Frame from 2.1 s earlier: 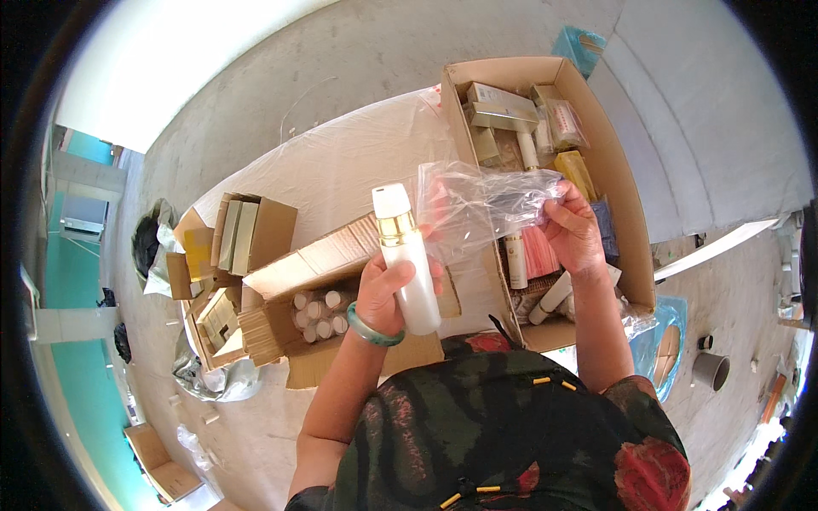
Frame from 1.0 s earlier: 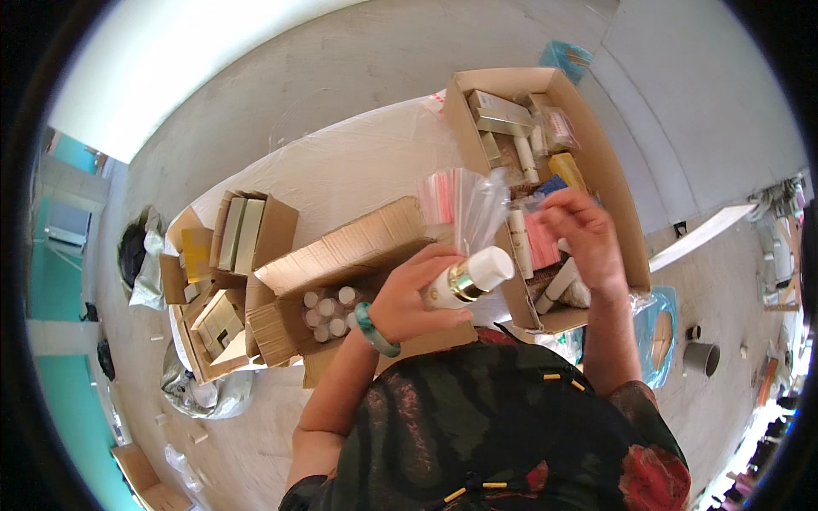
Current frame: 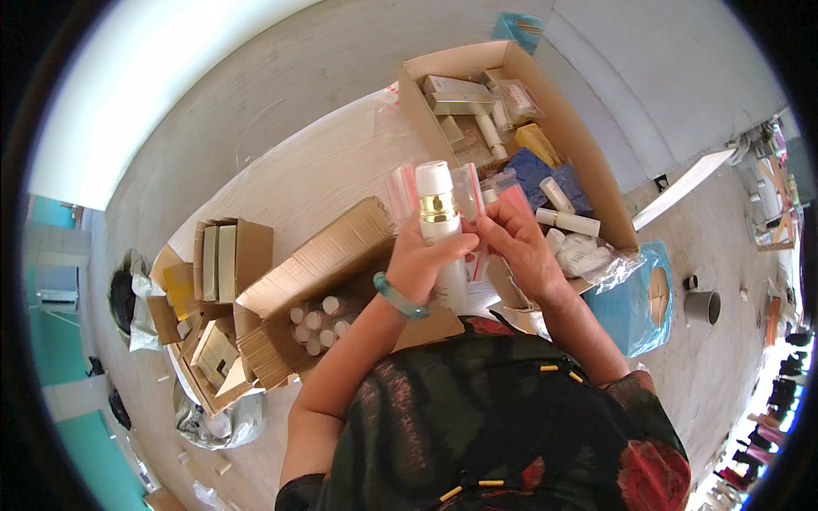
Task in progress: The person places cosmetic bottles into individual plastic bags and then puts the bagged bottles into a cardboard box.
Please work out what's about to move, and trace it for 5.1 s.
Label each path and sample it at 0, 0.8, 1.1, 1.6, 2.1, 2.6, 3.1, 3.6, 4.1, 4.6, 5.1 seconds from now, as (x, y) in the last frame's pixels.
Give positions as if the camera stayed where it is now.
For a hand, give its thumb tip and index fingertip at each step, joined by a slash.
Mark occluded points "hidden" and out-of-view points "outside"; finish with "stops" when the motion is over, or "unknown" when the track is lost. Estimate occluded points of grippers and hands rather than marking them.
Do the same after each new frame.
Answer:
white pump bottle with gold collar: (442, 236) (451, 244) (449, 239) (450, 264) (443, 244) (451, 241) (442, 245) (426, 243) (431, 244) (438, 246) (459, 253)
clear zip bag with red seal: (470, 220) (479, 209) (498, 202) (500, 224) (489, 229) (513, 199) (478, 214) (451, 207) (456, 219) (475, 213) (482, 201)
left hand: (470, 240)/(461, 212) (484, 257)/(481, 224) (479, 252)/(467, 222) (477, 272)/(475, 238) (473, 253)/(456, 223) (480, 254)/(468, 228) (472, 257)/(462, 228) (451, 243)/(451, 232) (456, 240)/(451, 222) (470, 257)/(465, 220) (482, 280)/(478, 242)
right hand: (480, 222)/(474, 225) (495, 224)/(492, 217) (495, 232)/(492, 234) (483, 239)/(489, 245) (492, 237)/(484, 240) (488, 237)/(487, 233) (474, 255)/(473, 255) (471, 242)/(468, 238) (475, 241)/(470, 245) (483, 230)/(485, 230) (485, 232)/(491, 235)

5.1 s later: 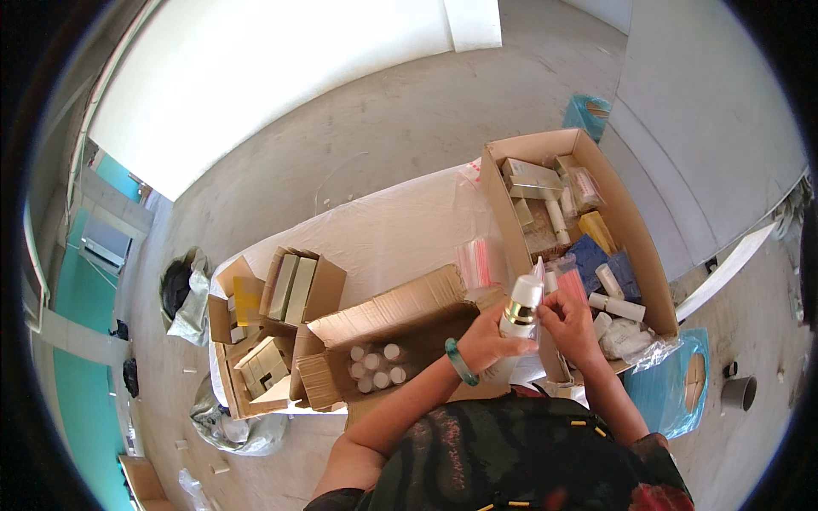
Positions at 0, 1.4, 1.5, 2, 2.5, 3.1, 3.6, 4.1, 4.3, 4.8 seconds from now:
white pump bottle with gold collar: (518, 322) (523, 336) (512, 322) (478, 319) (506, 342) (495, 327) (532, 324) (604, 288) (616, 292) (611, 307)
clear zip bag with red seal: (542, 281) (541, 283) (544, 285) (539, 275) (489, 282) (529, 274) (500, 279) (526, 294) (534, 296) (558, 303)
left hand: (534, 346)/(534, 315) (536, 359)/(538, 317) (530, 348)/(530, 312) (473, 290)/(508, 293) (513, 305)/(522, 318) (491, 298)/(496, 312) (509, 295)/(510, 307) (525, 310)/(513, 321) (532, 310)/(522, 313) (538, 307)/(534, 309)
right hand: (542, 308)/(546, 311) (546, 311)/(550, 310) (549, 312)/(553, 311) (552, 298)/(554, 296) (519, 314)/(521, 304) (575, 279)/(579, 275) (554, 329)/(566, 285) (637, 296)/(659, 268) (660, 300)/(675, 269) (640, 311)/(656, 284)

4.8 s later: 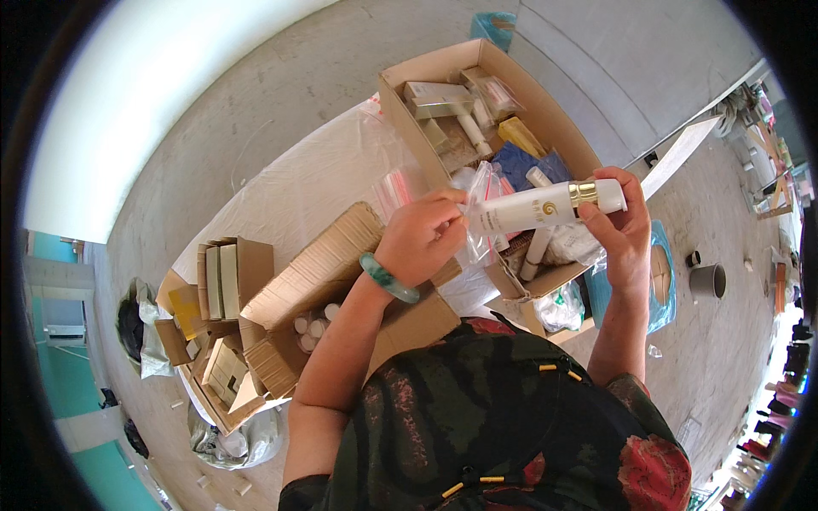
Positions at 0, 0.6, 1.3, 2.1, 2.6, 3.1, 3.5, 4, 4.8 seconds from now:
white pump bottle with gold collar: (547, 207) (492, 248) (554, 205) (504, 215) (490, 221) (491, 239) (466, 227) (407, 253) (464, 231)
clear zip bag with red seal: (483, 215) (443, 189) (489, 229) (486, 205) (476, 207) (484, 214) (470, 227) (421, 251) (470, 237)
left hand: (461, 224)/(458, 227) (474, 214)/(473, 221) (456, 203)/(471, 211) (466, 197)/(482, 205) (434, 185)/(462, 172) (433, 184)/(464, 175) (439, 206)/(446, 182) (433, 273)/(421, 236) (448, 257)/(457, 252)
right hand: (584, 206)/(597, 173) (524, 280)/(523, 249) (588, 229)/(616, 170) (525, 244)/(524, 209) (517, 246)/(514, 200) (503, 269)/(504, 176) (470, 247)/(479, 165) (468, 232)/(471, 178) (497, 205)/(481, 167)

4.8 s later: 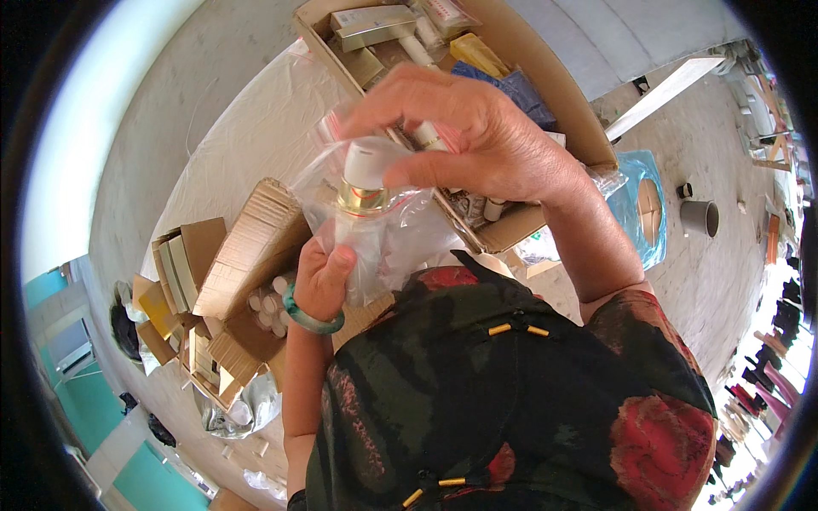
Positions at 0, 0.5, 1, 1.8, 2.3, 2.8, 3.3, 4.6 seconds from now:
white pump bottle with gold collar: (360, 217) (381, 189) (374, 231) (310, 263) (310, 256) (319, 252) (311, 244) (323, 239)
clear zip bag with red seal: (371, 224) (382, 202) (383, 243) (319, 253) (316, 245) (329, 243) (321, 235) (330, 230)
slim white bottle with thin gold band: hidden hidden hidden (422, 148) (449, 104) (421, 136) (449, 104) (429, 135)
pack of red-edged zip bags: (444, 123) (444, 123) (444, 123) (444, 123) (444, 123) (439, 125) (446, 147) hidden
left hand: (350, 249)/(375, 227) (320, 214)/(365, 199) (362, 275)/(374, 228) (342, 296)/(323, 245) (335, 291)/(322, 241) (343, 286)/(335, 237) (336, 279)/(330, 229) (345, 271)/(337, 229)
right hand: (394, 182)/(357, 134) (408, 164)/(390, 116) (400, 200)/(367, 156) (433, 174)/(446, 154) (458, 126)/(468, 112) (437, 159)/(444, 134) (459, 126)/(460, 114) (434, 159)/(441, 139)

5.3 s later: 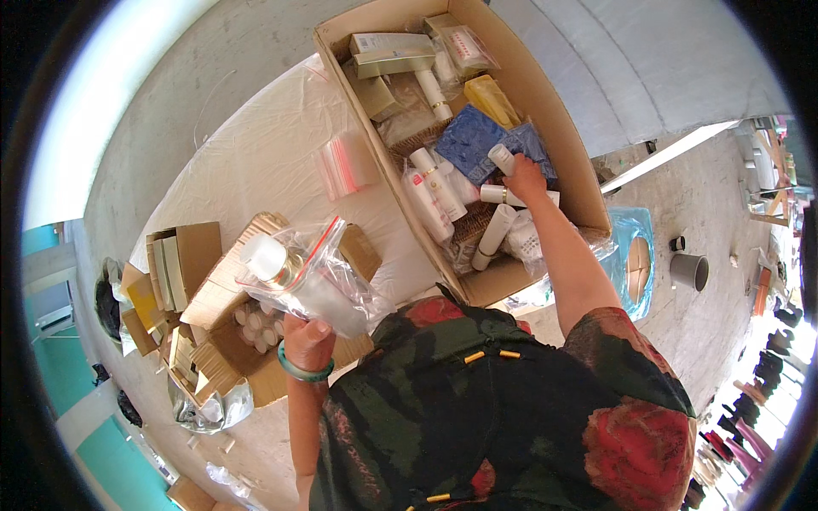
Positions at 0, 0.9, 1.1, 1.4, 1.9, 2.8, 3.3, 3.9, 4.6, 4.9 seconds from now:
white pump bottle with gold collar: (304, 284) (282, 299) (296, 296) (298, 297) (298, 308) (308, 311) (316, 305) (309, 283) (296, 304) (267, 338)
clear zip bag with red seal: (320, 278) (297, 291) (308, 289) (309, 289) (309, 298) (317, 308) (324, 300) (321, 282) (303, 301) (284, 318)
white bottle cap: hidden hidden hidden hidden hidden hidden hidden (483, 154) (269, 267) (251, 308)
white cosmetic tube with gold trim: (506, 164) (534, 147) (494, 157) (456, 178) (456, 178) (456, 178) (456, 178) (456, 178) hidden hidden
left hand: (322, 325)/(321, 275) (303, 336)/(299, 281) (312, 333)/(306, 279) (315, 333)/(307, 282) (319, 344)/(309, 293) (326, 346)/(318, 298) (331, 339)/(326, 295) (329, 322)/(328, 273) (306, 347)/(307, 301) (269, 338)/(276, 300)
right hand: (506, 178)/(516, 157) (525, 137)/(524, 135) (496, 157)/(498, 148) (514, 176)/(513, 168) (506, 161)/(507, 161) (499, 154)/(498, 152) (503, 149)/(504, 145) (498, 151)/(484, 148) (288, 288)/(247, 194) (271, 337)/(232, 279)

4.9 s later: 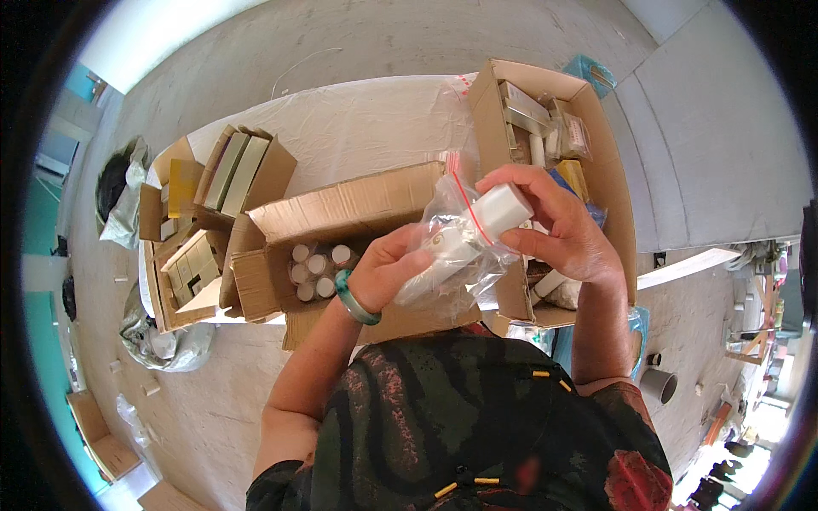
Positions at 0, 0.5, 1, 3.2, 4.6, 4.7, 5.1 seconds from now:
white pump bottle with gold collar: (447, 253) (380, 265) (324, 295) (316, 294) (317, 252) (323, 251) (307, 243)
clear zip bag with red seal: (452, 249) (375, 258) (319, 293) (308, 286) (309, 248) (314, 250) (307, 243)
white bottle cap: (501, 210) (443, 233) (383, 278) (348, 257) (346, 224) (347, 219) (325, 224)
left hand: (428, 260)/(442, 232) (314, 239)/(355, 234) (254, 264)/(293, 268) (280, 269)/(299, 267) (285, 236)/(307, 223) (278, 229)/(304, 216) (262, 234)/(288, 214)
right hand: (506, 240)/(492, 180) (449, 263)/(438, 213) (383, 306)/(371, 262) (342, 292)/(341, 230) (364, 253)/(364, 203) (371, 239)/(369, 214) (372, 225)/(370, 217)

